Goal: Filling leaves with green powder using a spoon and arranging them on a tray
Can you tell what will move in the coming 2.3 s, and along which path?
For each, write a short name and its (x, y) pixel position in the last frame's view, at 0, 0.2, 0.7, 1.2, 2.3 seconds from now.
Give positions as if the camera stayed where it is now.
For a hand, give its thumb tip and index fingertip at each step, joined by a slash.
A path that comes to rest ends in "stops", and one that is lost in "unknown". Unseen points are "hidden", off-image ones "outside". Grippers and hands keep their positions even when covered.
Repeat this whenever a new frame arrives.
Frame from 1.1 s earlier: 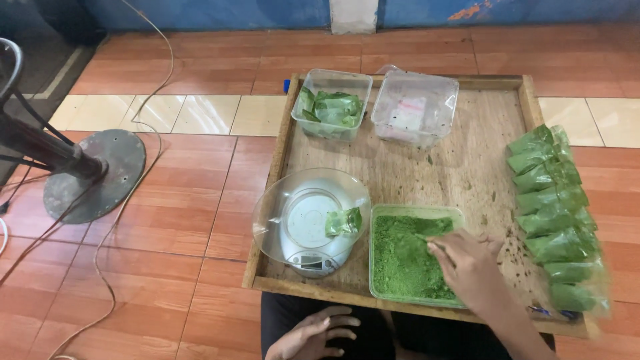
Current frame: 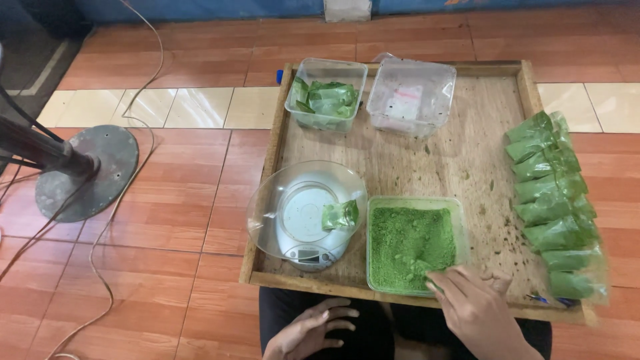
small green spoon: (428, 273) (420, 263) (418, 272) (422, 260) (421, 233)
right hand: (435, 288)/(430, 277) (436, 284)/(430, 266) (430, 288)/(423, 276) (433, 262)/(430, 253) (427, 237)/(425, 225)

